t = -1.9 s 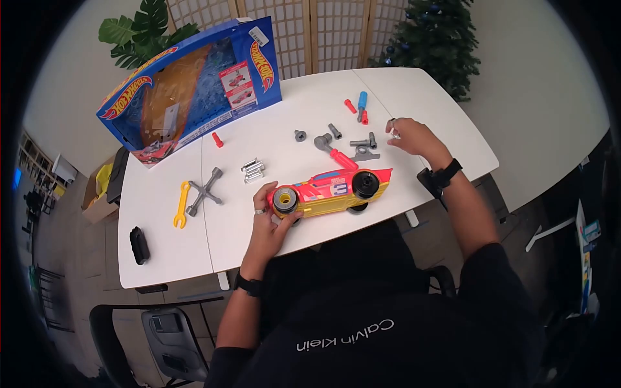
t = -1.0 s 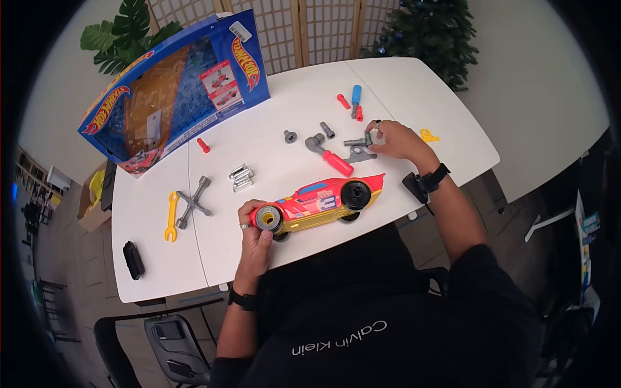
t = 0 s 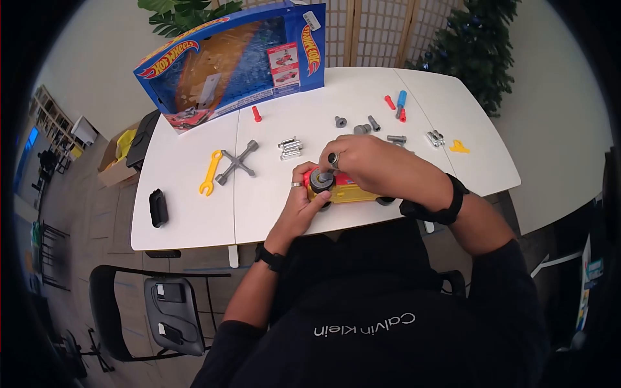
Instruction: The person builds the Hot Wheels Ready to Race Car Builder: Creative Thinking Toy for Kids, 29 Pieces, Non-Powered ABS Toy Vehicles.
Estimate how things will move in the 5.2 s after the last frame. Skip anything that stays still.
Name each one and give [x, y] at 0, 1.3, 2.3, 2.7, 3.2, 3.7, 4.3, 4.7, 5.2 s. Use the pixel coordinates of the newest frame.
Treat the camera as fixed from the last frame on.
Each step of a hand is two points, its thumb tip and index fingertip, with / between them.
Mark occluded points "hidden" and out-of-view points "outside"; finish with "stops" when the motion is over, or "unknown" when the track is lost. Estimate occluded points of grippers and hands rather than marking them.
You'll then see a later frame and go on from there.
red and yellow toy car: [351, 189] [351, 191] [351, 193] [352, 193] [379, 176] [345, 176] [358, 182] [361, 189] [356, 187]
gray plastic screw: [323, 176] [322, 178] [322, 180] [323, 178] [321, 176] [316, 177] [310, 192] [309, 211] [310, 215]
left hand: [329, 190]/[316, 162] [327, 188]/[317, 162] [338, 197]/[319, 162] [337, 193]/[318, 164] [332, 195]/[316, 165] [333, 192]/[318, 165] [328, 197]/[312, 170] [306, 201]/[318, 181] [293, 197]/[311, 177]
right hand: [341, 167]/[331, 166] [331, 171]/[329, 165] [330, 170]/[325, 164] [335, 173]/[332, 169] [335, 189]/[329, 184] [359, 186]/[357, 180] [407, 189]/[405, 164] [409, 193]/[398, 177] [407, 193]/[391, 181]

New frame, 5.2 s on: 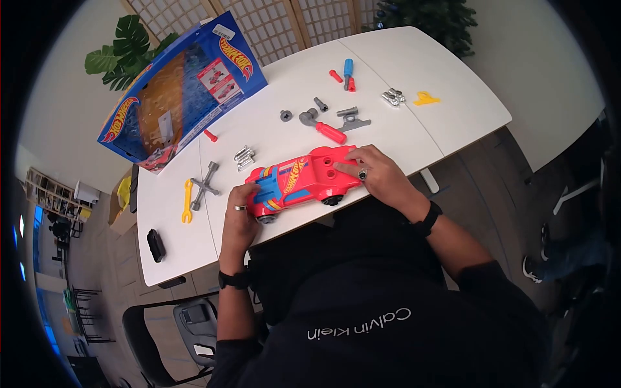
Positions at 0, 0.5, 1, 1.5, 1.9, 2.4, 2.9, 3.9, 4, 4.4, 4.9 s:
gray plastic screw: [347, 112] [347, 112] [347, 112] [347, 112] [347, 110] [322, 154] [324, 159] [327, 158] [326, 157] [327, 161] [332, 161]
chrome toy engine with two holes: [393, 97] [392, 94] [331, 169] [328, 167] [332, 170] stops
left hand: [250, 206]/[256, 184] [272, 183]/[277, 160] [328, 195]/[299, 152] [330, 196]/[299, 152] [317, 184]/[304, 161] [315, 190]/[309, 177] [315, 190]/[306, 179] [318, 192]/[312, 180] [317, 190]/[312, 179] [319, 191]/[311, 180] [322, 190]/[316, 179]
right hand: [362, 169]/[336, 163] [394, 94]/[400, 89] [342, 178]/[328, 155] [336, 174]/[323, 153] [355, 109]/[350, 103] [334, 146]/[321, 144] [325, 148]/[322, 137] [336, 155]/[341, 146] [327, 159]/[332, 151] [328, 167]/[330, 159] [337, 163]/[331, 156]

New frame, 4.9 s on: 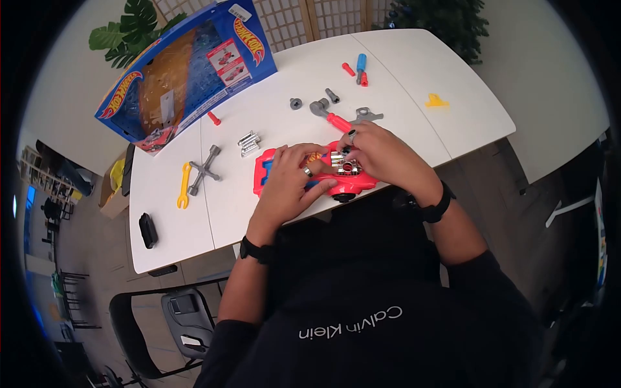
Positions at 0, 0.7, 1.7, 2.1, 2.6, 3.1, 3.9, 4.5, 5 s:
gray plastic screw: [332, 95] [332, 95] [350, 157] [354, 166] stops
right hand: [351, 155]/[346, 147] [352, 136]/[357, 132] [369, 145]/[357, 142] [359, 157]/[354, 156] [353, 159]/[361, 149] [350, 168]/[356, 154] [352, 170]/[365, 163] [359, 165]/[354, 153] [356, 164]/[355, 155]

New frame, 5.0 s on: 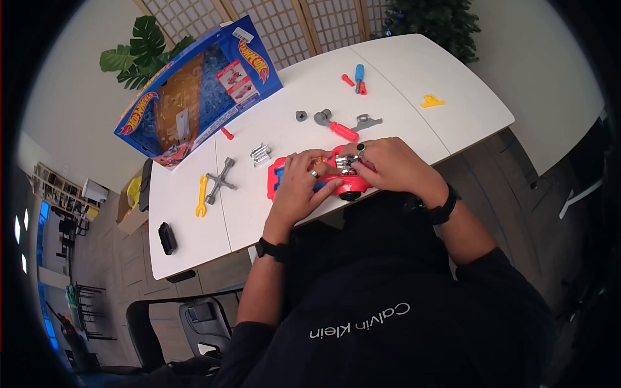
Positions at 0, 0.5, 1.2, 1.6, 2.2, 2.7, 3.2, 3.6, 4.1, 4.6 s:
left hand: [339, 182]/[332, 167] [338, 181]/[331, 167] [338, 181]/[332, 168] [338, 182]/[332, 167] [338, 181]/[333, 171] [337, 184]/[332, 168] [338, 182]/[331, 168] [337, 181]/[332, 167] [338, 181]/[331, 168] [340, 191]/[324, 152]

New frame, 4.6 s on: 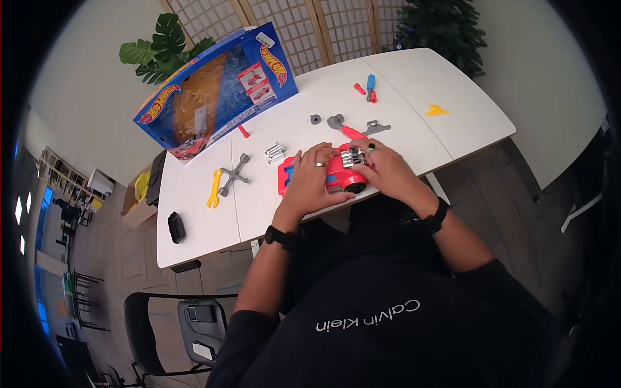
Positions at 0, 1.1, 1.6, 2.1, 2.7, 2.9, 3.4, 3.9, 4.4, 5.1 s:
red and yellow toy car: [334, 172] [274, 179] [288, 187] [292, 184] [281, 179] [278, 177] stops
gray plastic screw: hidden [255, 221] [278, 225] [278, 217] [283, 207] [271, 207] [275, 207] [275, 206] stops
gray wide-head screw: [315, 118] [315, 118] [315, 118] [315, 118] [315, 118] [315, 118] [309, 117] [291, 179] [289, 186] [291, 187]
small yellow plastic bracket: [437, 111] [418, 109] [291, 210] [287, 202] [287, 198] [283, 190] [284, 191] [282, 195] stops
left hand: [350, 186]/[337, 149] [239, 168]/[272, 140] [257, 184]/[286, 157] [258, 183]/[286, 157] [255, 182]/[290, 157] [250, 180]/[283, 156] [249, 182]/[282, 158] stops
right hand: [358, 163]/[354, 152] [422, 109]/[421, 104] [304, 218]/[300, 197] [304, 205]/[299, 188] [305, 196]/[299, 187] [302, 158]/[300, 150] [312, 120]/[308, 119] [286, 176]/[284, 172] [282, 184]/[283, 180] [289, 181]/[287, 166]

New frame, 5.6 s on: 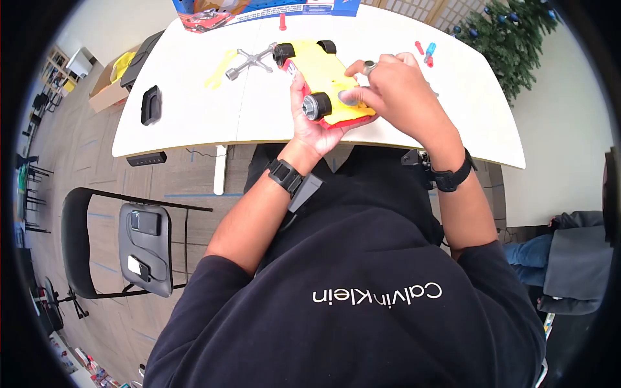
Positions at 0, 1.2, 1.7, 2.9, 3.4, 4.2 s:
red and yellow toy car: [323, 81] [318, 80] [323, 45] [366, 92] stops
gray plastic screw: [309, 108] [304, 117] [327, 131] [316, 120] [316, 120] hidden
chrome toy engine with pipes: hidden hidden hidden [335, 40] [323, 38] [328, 87]
left hand: [292, 68]/[344, 64] [290, 73]/[337, 65] [339, 76]/[337, 58] [340, 47]/[334, 16] [325, 48]/[333, 34] [328, 110]/[339, 76]
right hand: [354, 95]/[367, 84] [358, 107]/[340, 101] [378, 116]/[375, 99] [441, 92]/[448, 91] [438, 95]/[445, 93] [433, 97]/[439, 94]

